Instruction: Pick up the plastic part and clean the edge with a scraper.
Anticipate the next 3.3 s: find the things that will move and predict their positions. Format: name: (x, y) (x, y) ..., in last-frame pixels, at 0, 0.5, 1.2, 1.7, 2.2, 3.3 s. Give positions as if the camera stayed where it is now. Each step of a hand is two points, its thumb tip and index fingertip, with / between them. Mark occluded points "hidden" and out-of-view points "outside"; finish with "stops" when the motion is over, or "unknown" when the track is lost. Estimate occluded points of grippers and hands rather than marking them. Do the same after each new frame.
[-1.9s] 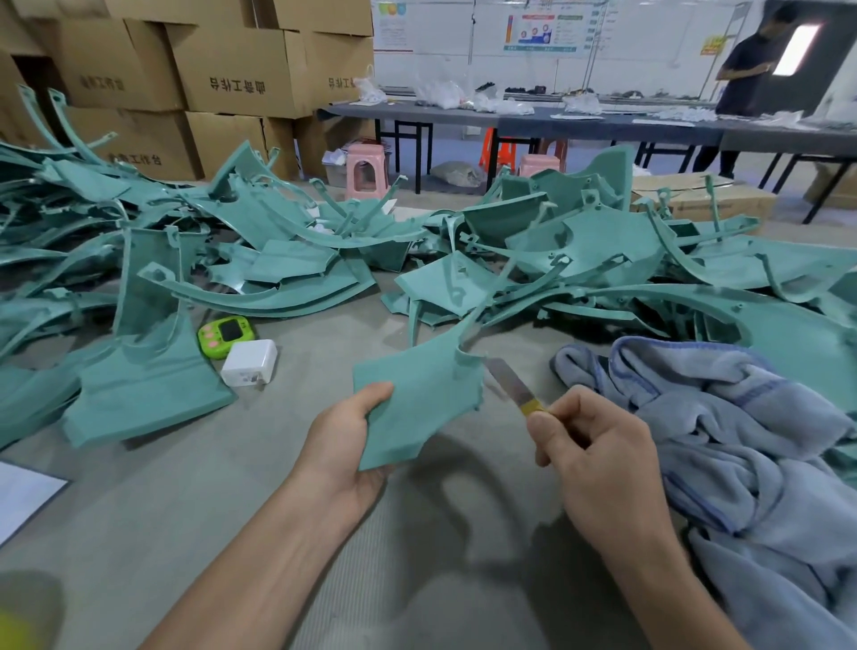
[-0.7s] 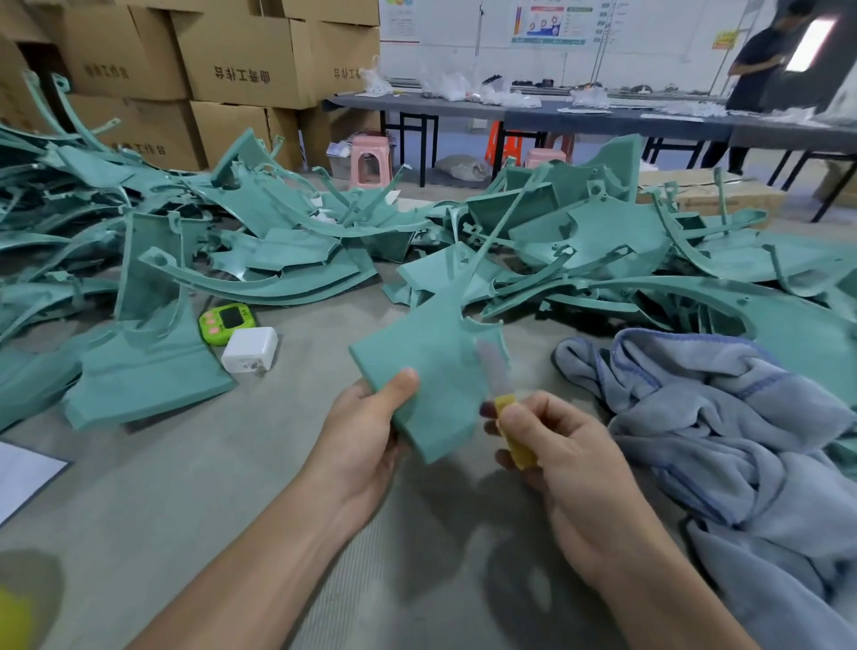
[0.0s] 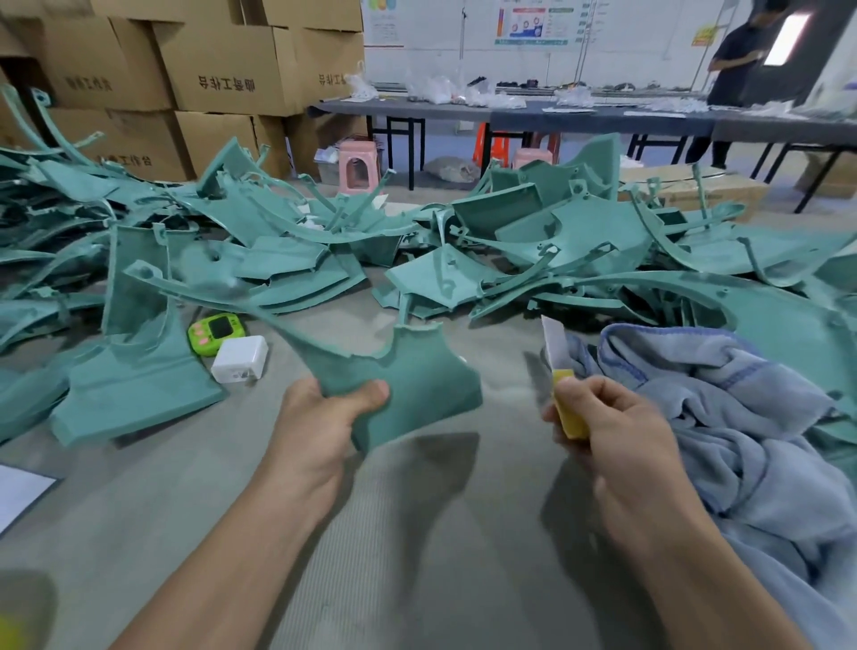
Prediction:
green plastic part: (395, 382) (392, 412) (391, 406) (388, 384) (391, 376) (406, 365)
yellow-handled scraper: (564, 379) (500, 415) (500, 413) (513, 401) (502, 399) (558, 374)
left hand: (393, 395)/(391, 367) (392, 432)/(400, 403) (386, 424)/(395, 399) (359, 423)/(360, 366) (370, 423)/(380, 364) (379, 386)/(402, 369)
right hand: (554, 381)/(561, 402) (505, 411)/(514, 436) (510, 411)/(525, 439) (516, 396)/(524, 434) (500, 399)/(509, 436) (559, 375)/(560, 413)

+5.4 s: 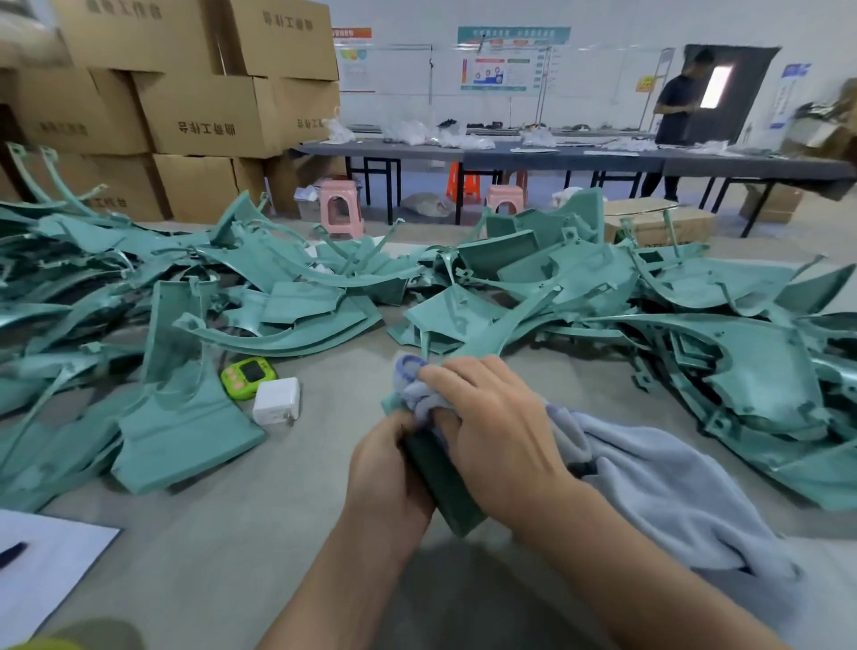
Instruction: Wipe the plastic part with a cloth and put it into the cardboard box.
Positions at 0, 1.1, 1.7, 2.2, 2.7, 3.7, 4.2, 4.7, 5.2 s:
green plastic part: (439, 476) (436, 408) (504, 491) (467, 440) (480, 461) (435, 455) (435, 418) (561, 492) (529, 467)
blue-grey cloth: (643, 489) (662, 431) (681, 476) (690, 481) (686, 492) (699, 493) (782, 486) stops
left hand: (433, 404)/(446, 395) (413, 431)/(419, 397) (484, 491)/(508, 427) (459, 432)/(477, 412) (445, 403)/(493, 409) (380, 396)/(410, 405) (360, 371)/(391, 374) (553, 478)/(553, 436) (487, 442)/(503, 429)
right hand: (444, 403)/(423, 398) (649, 295)/(635, 290) (524, 453)/(539, 390) (537, 453)/(524, 401) (536, 428)/(527, 411) (602, 440)/(592, 452) (551, 425)/(584, 347) (574, 480)/(559, 424) (552, 455)/(541, 432)

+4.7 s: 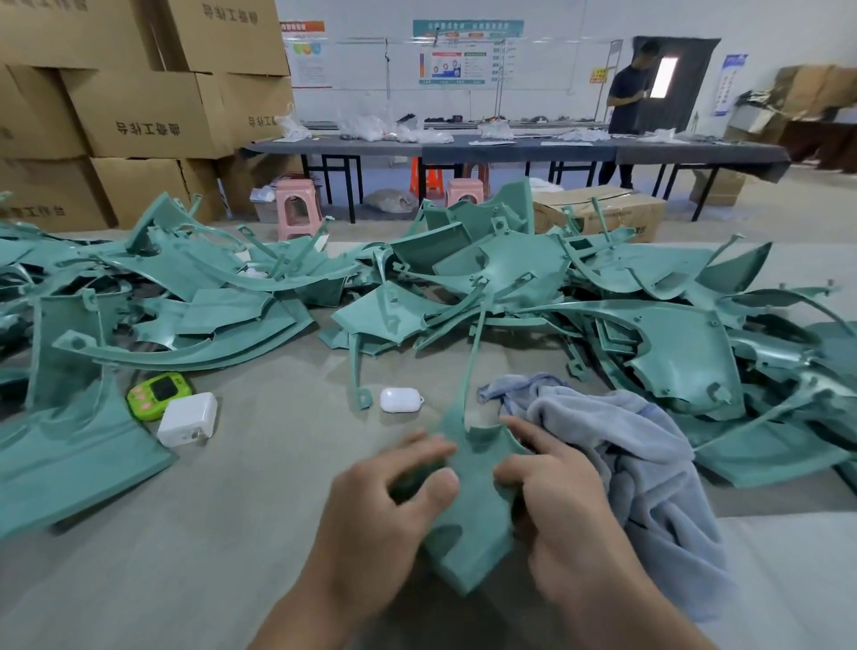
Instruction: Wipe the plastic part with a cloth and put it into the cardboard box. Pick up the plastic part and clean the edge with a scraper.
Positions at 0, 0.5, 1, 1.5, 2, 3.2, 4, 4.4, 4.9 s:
green plastic part: (471, 496) (440, 472) (423, 409) (465, 431) (804, 612) hidden hidden hidden hidden
left hand: (455, 484)/(461, 438) (398, 449)/(413, 434) (405, 453)/(417, 429) (434, 455)/(390, 378) (704, 534)/(628, 591) unknown
right hand: (489, 480)/(475, 423) (466, 457)/(449, 435) (472, 423)/(486, 387) (475, 447)/(462, 424) outside/(820, 600) unknown

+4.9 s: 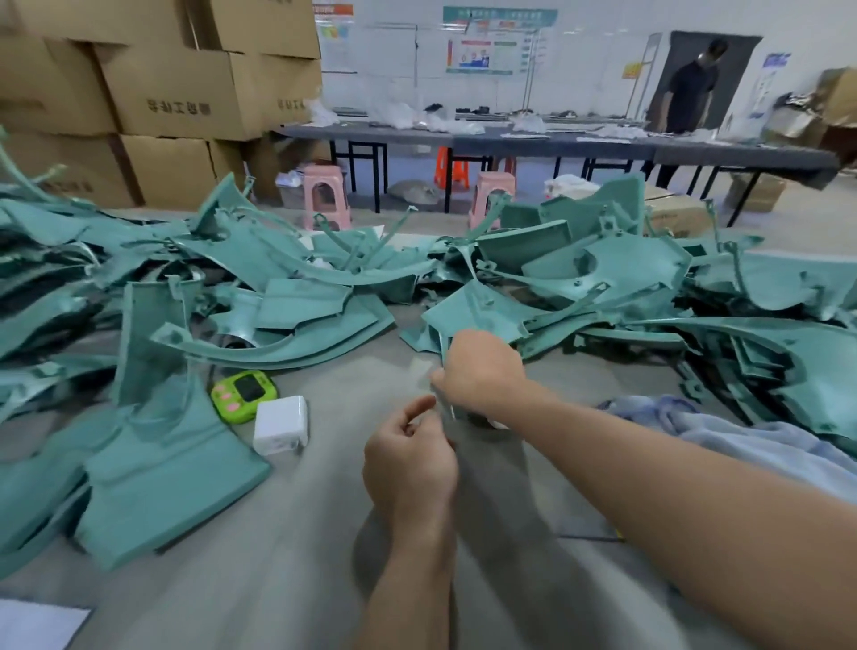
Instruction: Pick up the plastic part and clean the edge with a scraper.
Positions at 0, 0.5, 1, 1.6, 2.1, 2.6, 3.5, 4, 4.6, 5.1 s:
yellow-handled scraper: (643, 546) (643, 546) (643, 546) (662, 545) (713, 468) (709, 452) (727, 433) (706, 439) (713, 448) (696, 439)
green plastic part: (475, 312) (451, 343) (461, 323) (523, 375) (539, 471) (561, 467) (561, 428) (561, 427) (594, 497) (631, 507)
left hand: (424, 409)/(431, 398) (411, 373)/(407, 350) (437, 415)/(419, 348) (440, 400)/(441, 396) (435, 432)/(445, 450) (482, 493)/(524, 437) (496, 439)/(506, 459) (499, 440)/(505, 469) (575, 493)/(559, 487) (608, 598)/(623, 464)
right hand: (444, 367)/(461, 377) (478, 449)/(514, 466) (667, 481)/(638, 460) (673, 517)/(662, 518) (674, 479)/(706, 489) (679, 473)/(676, 473) (691, 437)/(705, 484) (677, 445)/(700, 489) (673, 448)/(683, 487) (655, 443)/(662, 482)

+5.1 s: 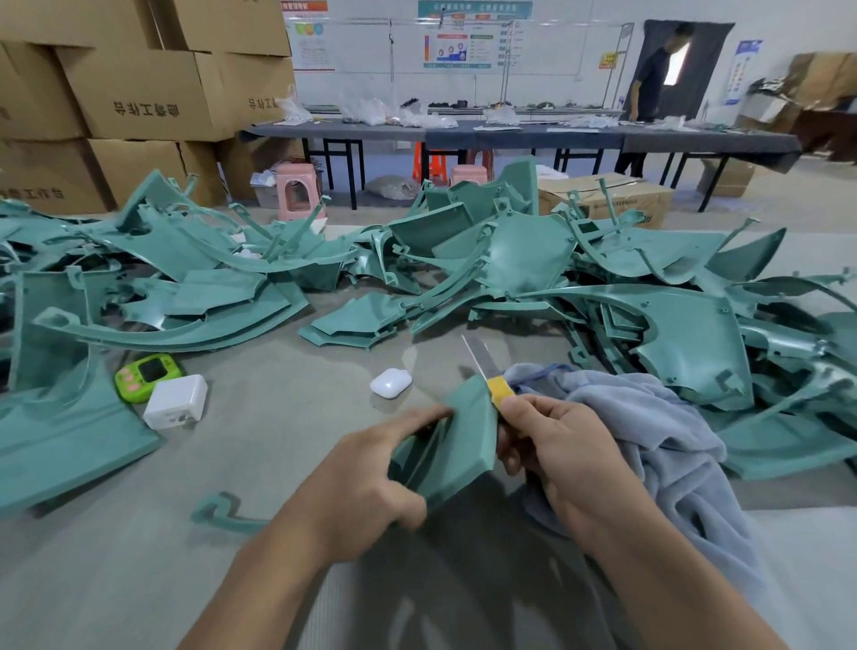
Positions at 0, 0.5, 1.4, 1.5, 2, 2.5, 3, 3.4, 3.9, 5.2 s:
yellow-handled scraper: (497, 385) (457, 395) (506, 384) (508, 380) (479, 380) (520, 375) (466, 407) (466, 417) (478, 390) (596, 364)
green plastic part: (449, 449) (427, 397) (434, 383) (433, 383) (434, 402) (447, 400) (394, 376) (431, 395) (421, 403) (418, 391)
left hand: (417, 527)/(460, 415) (425, 412)/(421, 443) (417, 407)/(392, 451) (415, 405)/(388, 449) (429, 425)/(402, 450) (414, 390)/(383, 339) (413, 407)/(408, 365) (422, 407)/(410, 397) (420, 433)/(421, 389) (375, 430)/(400, 376)
right hand: (498, 398)/(489, 429) (475, 409)/(469, 435) (505, 393)/(501, 425) (511, 390)/(507, 423) (475, 400)/(468, 406) (491, 391)/(485, 388) (453, 429)/(436, 438) (448, 454)/(427, 463) (480, 404)/(482, 447) (603, 365)/(587, 404)

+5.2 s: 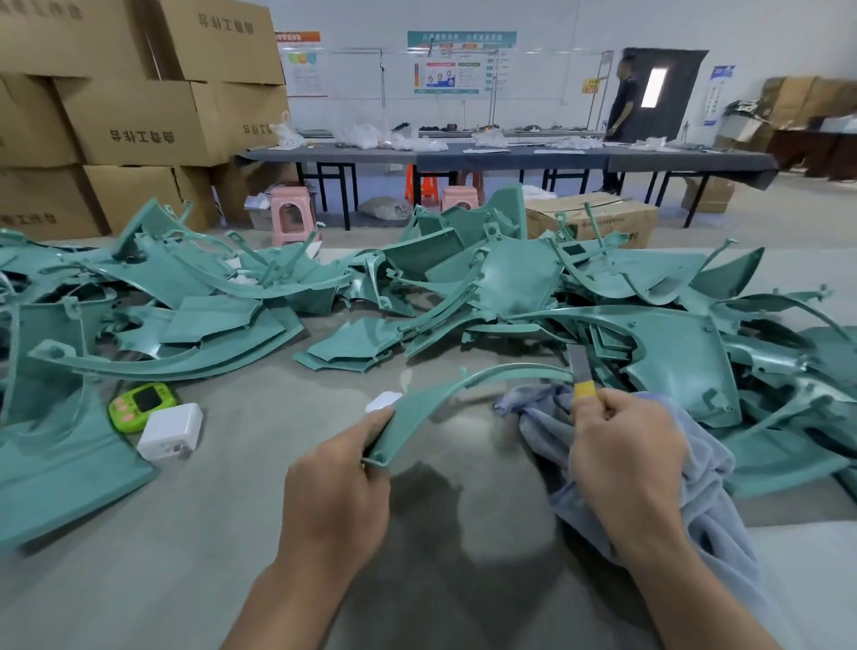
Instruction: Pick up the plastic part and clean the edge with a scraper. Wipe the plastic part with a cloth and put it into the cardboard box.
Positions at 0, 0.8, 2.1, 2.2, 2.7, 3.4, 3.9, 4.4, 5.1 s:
yellow-handled scraper: (584, 387) (503, 400) (491, 416) (475, 432) (422, 536) (422, 536) hidden hidden hidden
blue-grey cloth: (683, 476) (683, 476) (683, 476) (683, 476) (683, 476) (609, 494) (629, 501) (653, 492) (631, 504)
green plastic part: (412, 415) (385, 416) (387, 450) (383, 449) (340, 412) (397, 431) (423, 458) (448, 438) (435, 428)
left hand: (371, 456)/(395, 401) (378, 436)/(380, 433) (362, 449)/(378, 444) (361, 450)/(378, 447) (327, 423)/(332, 415) (398, 461)/(416, 436) (424, 499)/(432, 481) (420, 490)/(464, 470) (418, 492)/(425, 485)
right hand: (592, 386)/(578, 425) (506, 412)/(516, 448) (501, 424)/(521, 460) (491, 434)/(513, 466) (497, 430)/(492, 434) (430, 447)/(441, 385) (467, 429)/(460, 377) (560, 381)/(555, 358) (491, 402)/(489, 360)

